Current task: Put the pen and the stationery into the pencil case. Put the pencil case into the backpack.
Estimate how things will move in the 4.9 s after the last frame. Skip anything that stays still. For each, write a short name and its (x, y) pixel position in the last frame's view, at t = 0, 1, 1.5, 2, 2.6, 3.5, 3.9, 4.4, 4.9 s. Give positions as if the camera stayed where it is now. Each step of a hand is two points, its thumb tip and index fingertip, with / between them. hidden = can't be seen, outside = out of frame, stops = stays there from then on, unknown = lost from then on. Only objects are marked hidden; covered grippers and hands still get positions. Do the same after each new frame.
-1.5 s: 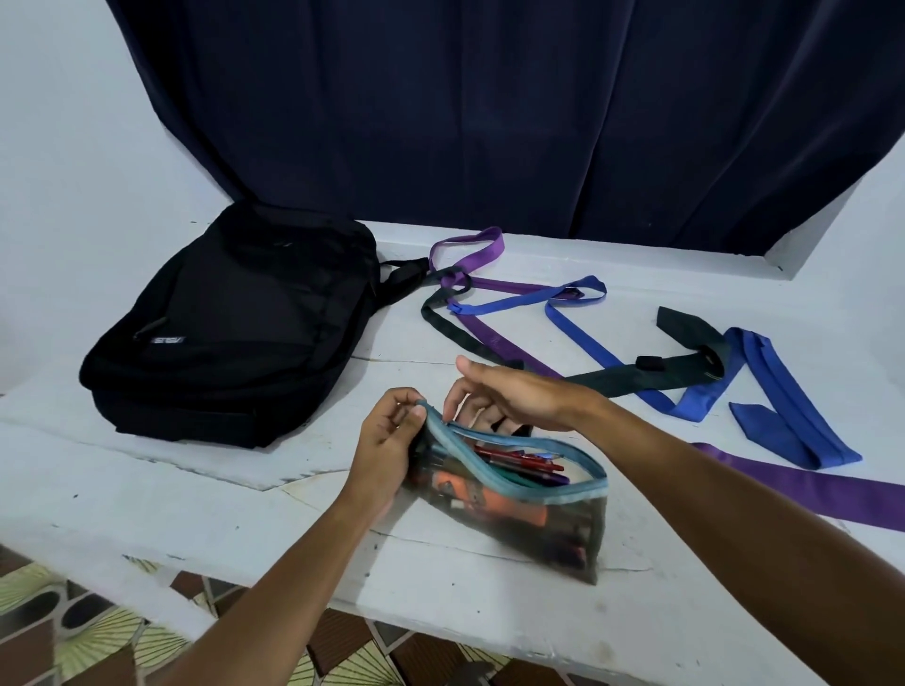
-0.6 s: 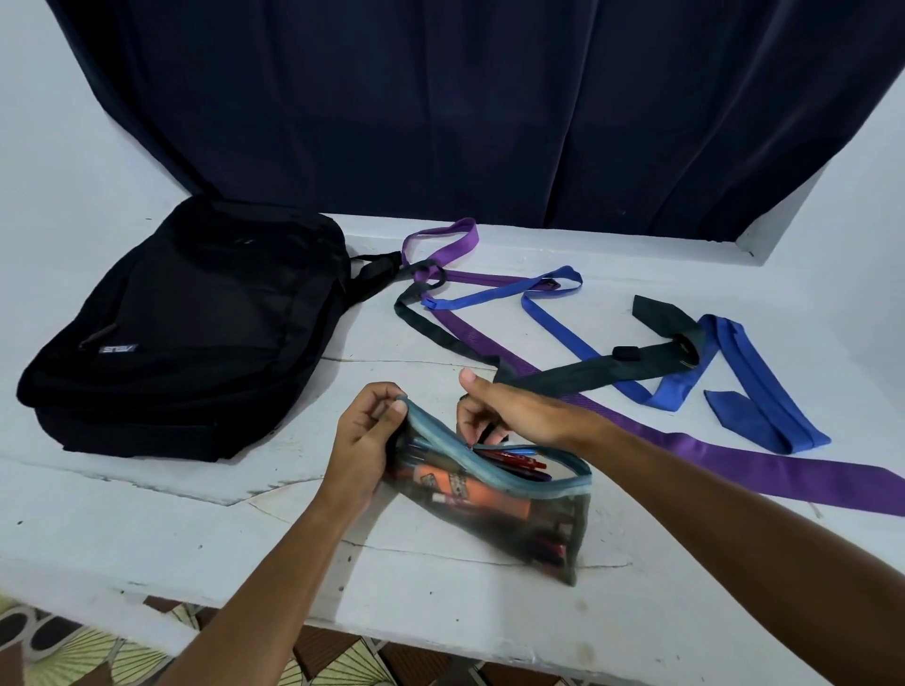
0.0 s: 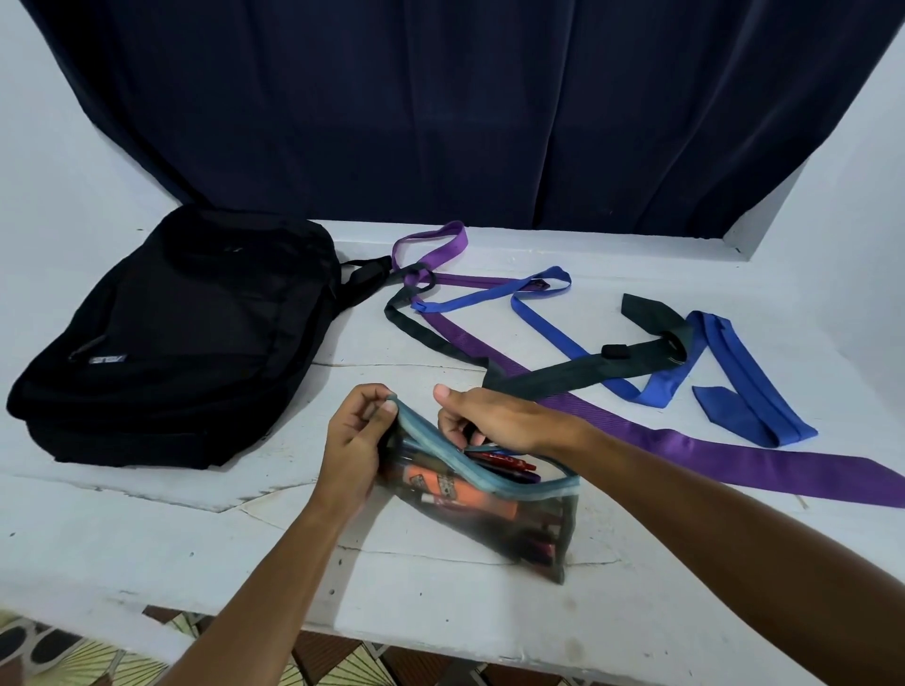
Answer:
translucent pencil case with teal zipper: (478, 494) (491, 481) (464, 482) (486, 480) (613, 458) (535, 436) stops
black backpack: (181, 339) (181, 339) (181, 339) (181, 339) (181, 339) (188, 340) (205, 345) (288, 349) (320, 313)
left hand: (392, 404)/(397, 402) (390, 392)/(398, 391) (374, 394)/(377, 394) (394, 398)/(400, 407) (517, 390)/(516, 398) (79, 325)/(60, 320) (89, 337)/(107, 354) (160, 363)/(227, 403) (297, 339)/(352, 376)
right hand: (433, 381)/(462, 444) (511, 390)/(538, 454) (501, 430)/(502, 442) (534, 469)/(536, 444) (679, 445)/(689, 440) (239, 340)/(265, 355) (230, 380)/(264, 363) (390, 323)/(419, 323) (389, 329)/(412, 311)

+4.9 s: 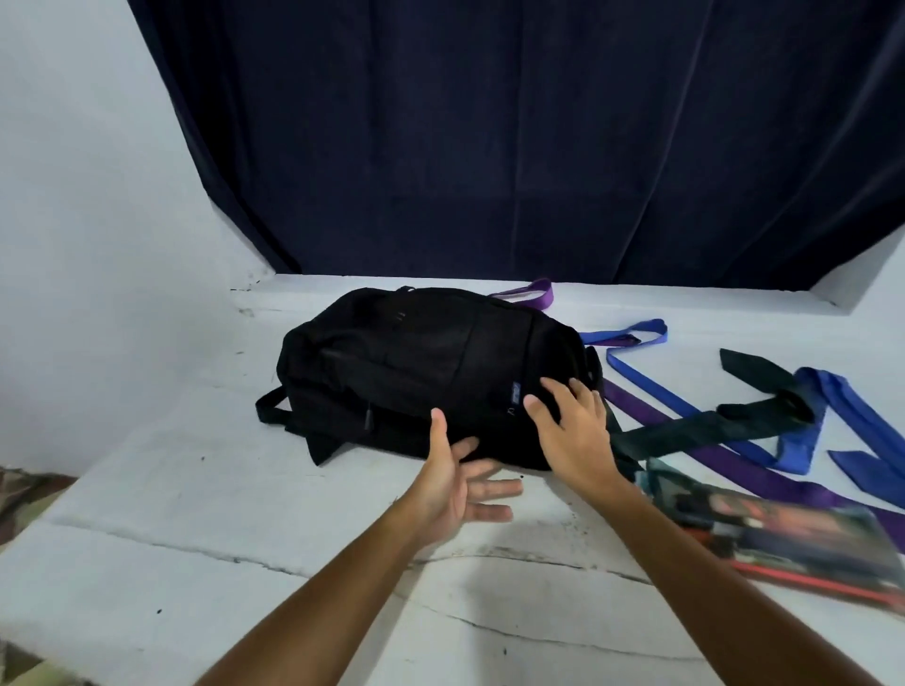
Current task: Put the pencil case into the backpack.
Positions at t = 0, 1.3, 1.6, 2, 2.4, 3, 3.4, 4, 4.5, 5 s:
translucent pencil case with teal zipper: (778, 535) (778, 535) (778, 535) (778, 535) (778, 535) (778, 535) (779, 538) (696, 344) (504, 313) (402, 396)
left hand: (444, 408)/(478, 441) (509, 416)/(496, 412) (508, 399)/(495, 401) (364, 364)/(352, 363) (297, 373)/(286, 374) (601, 416)/(585, 407) (706, 485)/(662, 453) (567, 250)/(586, 283) (510, 312)/(512, 304) (417, 328)/(421, 327)
right hand: (529, 396)/(541, 376) (514, 431)/(514, 402) (507, 416)/(516, 396) (521, 420)/(530, 408) (509, 428)/(517, 418) (692, 426)/(693, 424) (879, 529)/(870, 546) (749, 391)/(720, 376) (592, 323)/(571, 364) (456, 376)/(443, 379)

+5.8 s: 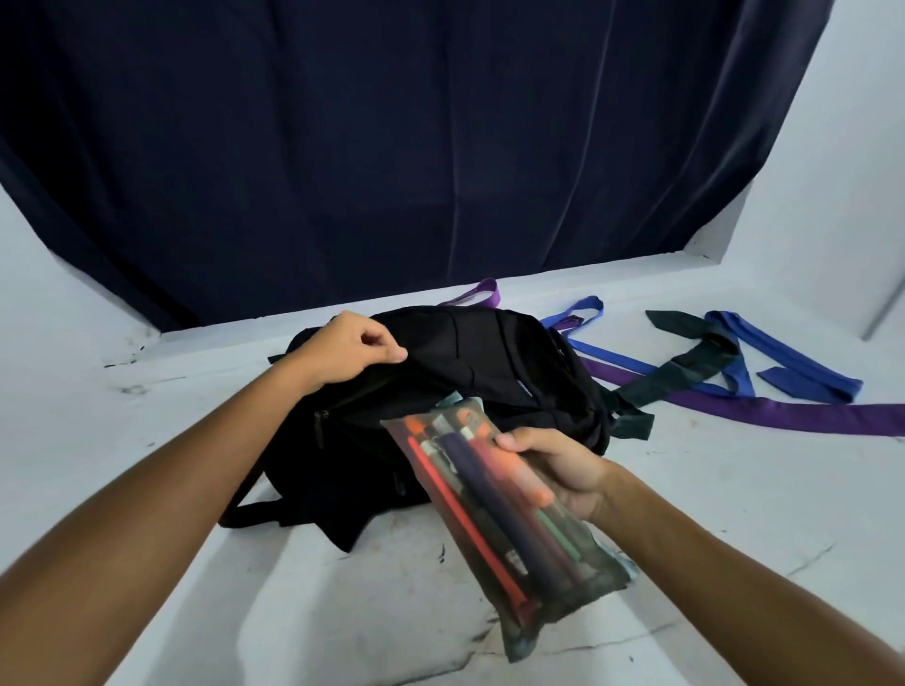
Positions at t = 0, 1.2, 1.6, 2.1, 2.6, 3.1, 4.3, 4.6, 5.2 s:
translucent pencil case with teal zipper: (498, 516) (447, 430) (401, 399) (415, 415) (394, 362) (371, 350) (334, 348) (325, 355) (363, 336)
black backpack: (424, 403) (417, 402) (426, 394) (424, 400) (430, 398) (423, 392) (418, 375) (423, 373) (425, 392)
left hand: (407, 355)/(399, 360) (405, 327)/(387, 338) (382, 281)/(364, 299) (380, 279)/(365, 299) (381, 278)/(364, 297) (366, 269)/(350, 288) (283, 254)/(277, 275) (284, 258)/(280, 278) (346, 296)/(333, 310)
right hand: (484, 444)/(489, 487) (468, 379)/(448, 397) (408, 341)/(411, 354) (442, 524)/(396, 385) (410, 386)/(393, 341) (362, 361)/(370, 332) (322, 336)/(332, 325) (312, 337)/(325, 325) (400, 347)/(382, 341)

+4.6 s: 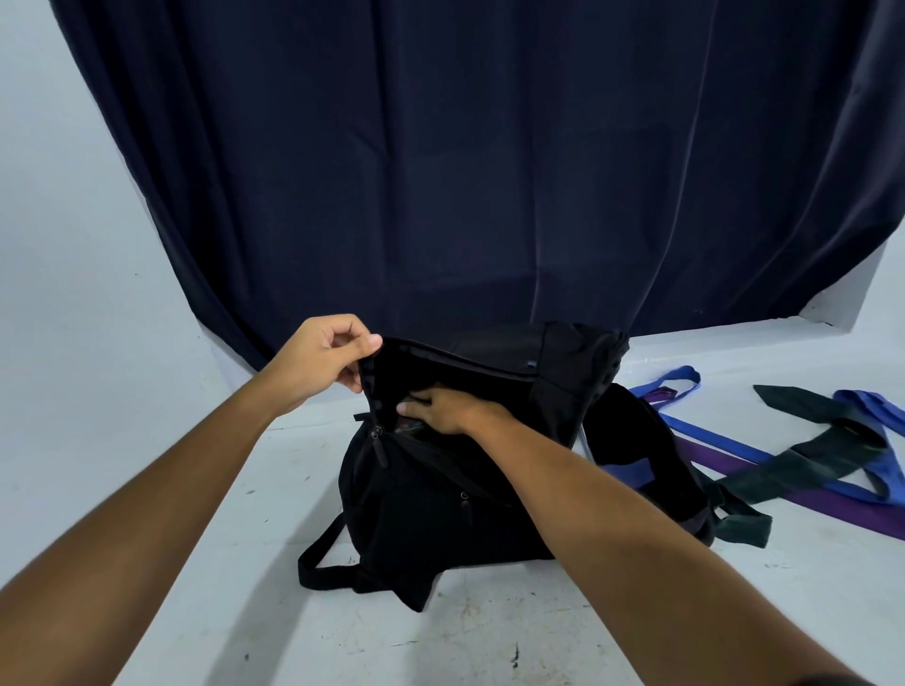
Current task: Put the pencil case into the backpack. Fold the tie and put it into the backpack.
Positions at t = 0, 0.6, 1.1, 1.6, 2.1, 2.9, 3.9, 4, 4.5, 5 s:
translucent pencil case with teal zipper: (407, 423) (446, 419) hidden hidden hidden hidden hidden hidden hidden hidden
black backpack: (502, 455) (505, 475) (505, 477) (503, 479) (496, 474) (422, 490) (392, 498) (387, 498) (439, 468) (439, 468)
left hand: (379, 338)/(374, 356) (431, 374)/(418, 387) (383, 420)/(403, 457) (369, 431)/(402, 459) (363, 426)/(407, 455) (289, 445)/(334, 469) (254, 410)/(264, 444) (287, 367)/(289, 390) (671, 380)/(654, 371) (725, 503)/(706, 486)
right hand: (396, 406)/(409, 393) (482, 434)/(463, 424) (613, 441)/(631, 441) (619, 431)/(618, 433) (606, 403)/(588, 428) (509, 419)/(497, 439) (493, 433)/(490, 434) (506, 426)/(500, 433) (719, 442)/(702, 441) (762, 485)/(735, 468)

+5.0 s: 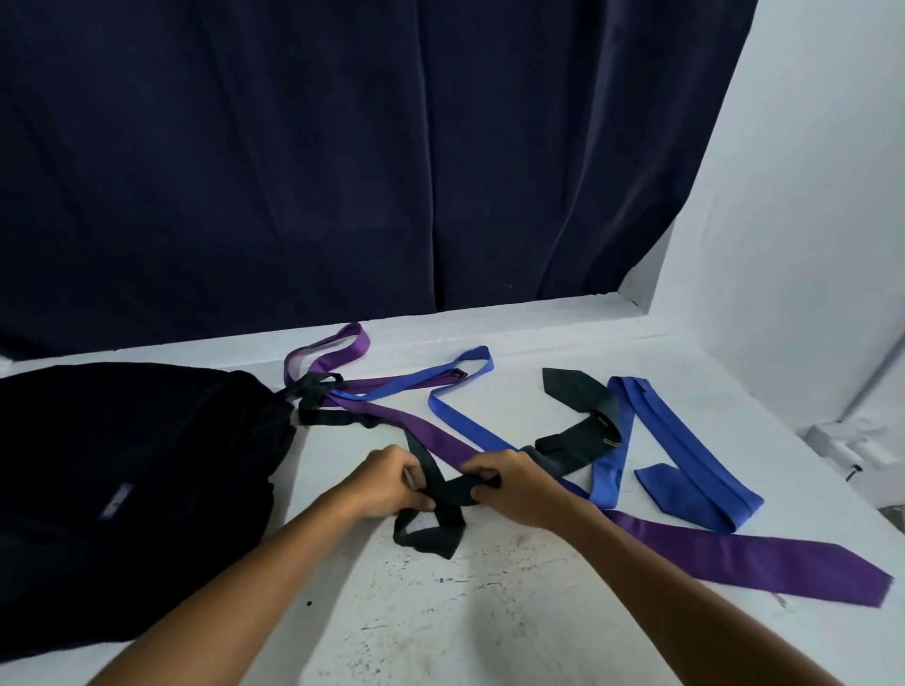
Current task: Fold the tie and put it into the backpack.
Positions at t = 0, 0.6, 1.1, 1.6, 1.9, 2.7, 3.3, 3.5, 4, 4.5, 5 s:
dark green tie: (455, 492) (420, 436) (435, 407) (454, 372) (484, 363) (485, 385) (426, 358) (432, 361) (470, 368) (435, 392) (466, 387)
left hand: (434, 509)/(423, 491) (469, 401)/(448, 396) (474, 320)/(454, 347) (451, 312)/(463, 326) (477, 293)/(504, 371) (492, 298)/(529, 369) (353, 275)/(384, 338) (387, 294)/(402, 349) (516, 342)/(518, 351) (468, 363)/(470, 375) (487, 413)/(486, 425)
right hand: (476, 490)/(462, 469) (471, 428)/(457, 437) (426, 424)/(418, 431) (489, 359)/(477, 359) (507, 346)/(492, 356) (523, 337)/(495, 347) (580, 365)/(547, 366) (563, 348)/(523, 316) (540, 320)/(496, 282) (551, 346)/(512, 346) (558, 277)/(520, 264)

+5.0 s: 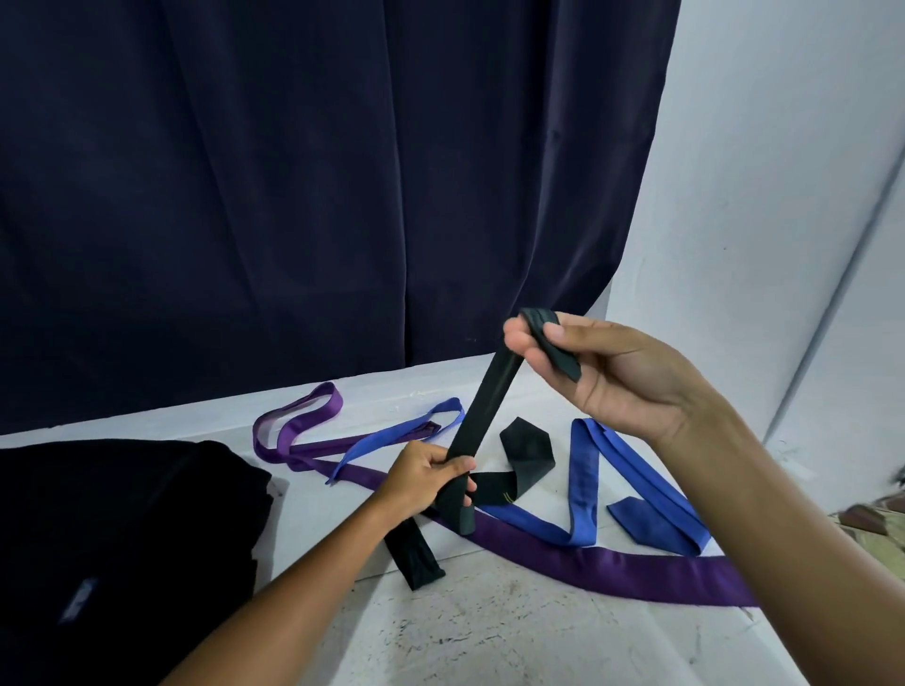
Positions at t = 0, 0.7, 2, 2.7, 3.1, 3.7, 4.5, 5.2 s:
dark green tie: (471, 438) (502, 468) (462, 435) (454, 429) (454, 452) (456, 448) (461, 438) (518, 428)
left hand: (472, 462)/(471, 474) (497, 480)/(497, 509) (425, 395)/(409, 389) (413, 364)/(392, 374) (401, 415)/(386, 413) (415, 412)/(397, 413) (406, 352)/(387, 363) (522, 418)/(528, 428)
right hand: (546, 339)/(514, 329) (556, 380)/(545, 349) (555, 519)/(522, 511) (557, 505)/(516, 481) (565, 468)/(547, 441) (555, 483)/(535, 463) (528, 518)/(530, 526) (533, 321)/(507, 312)

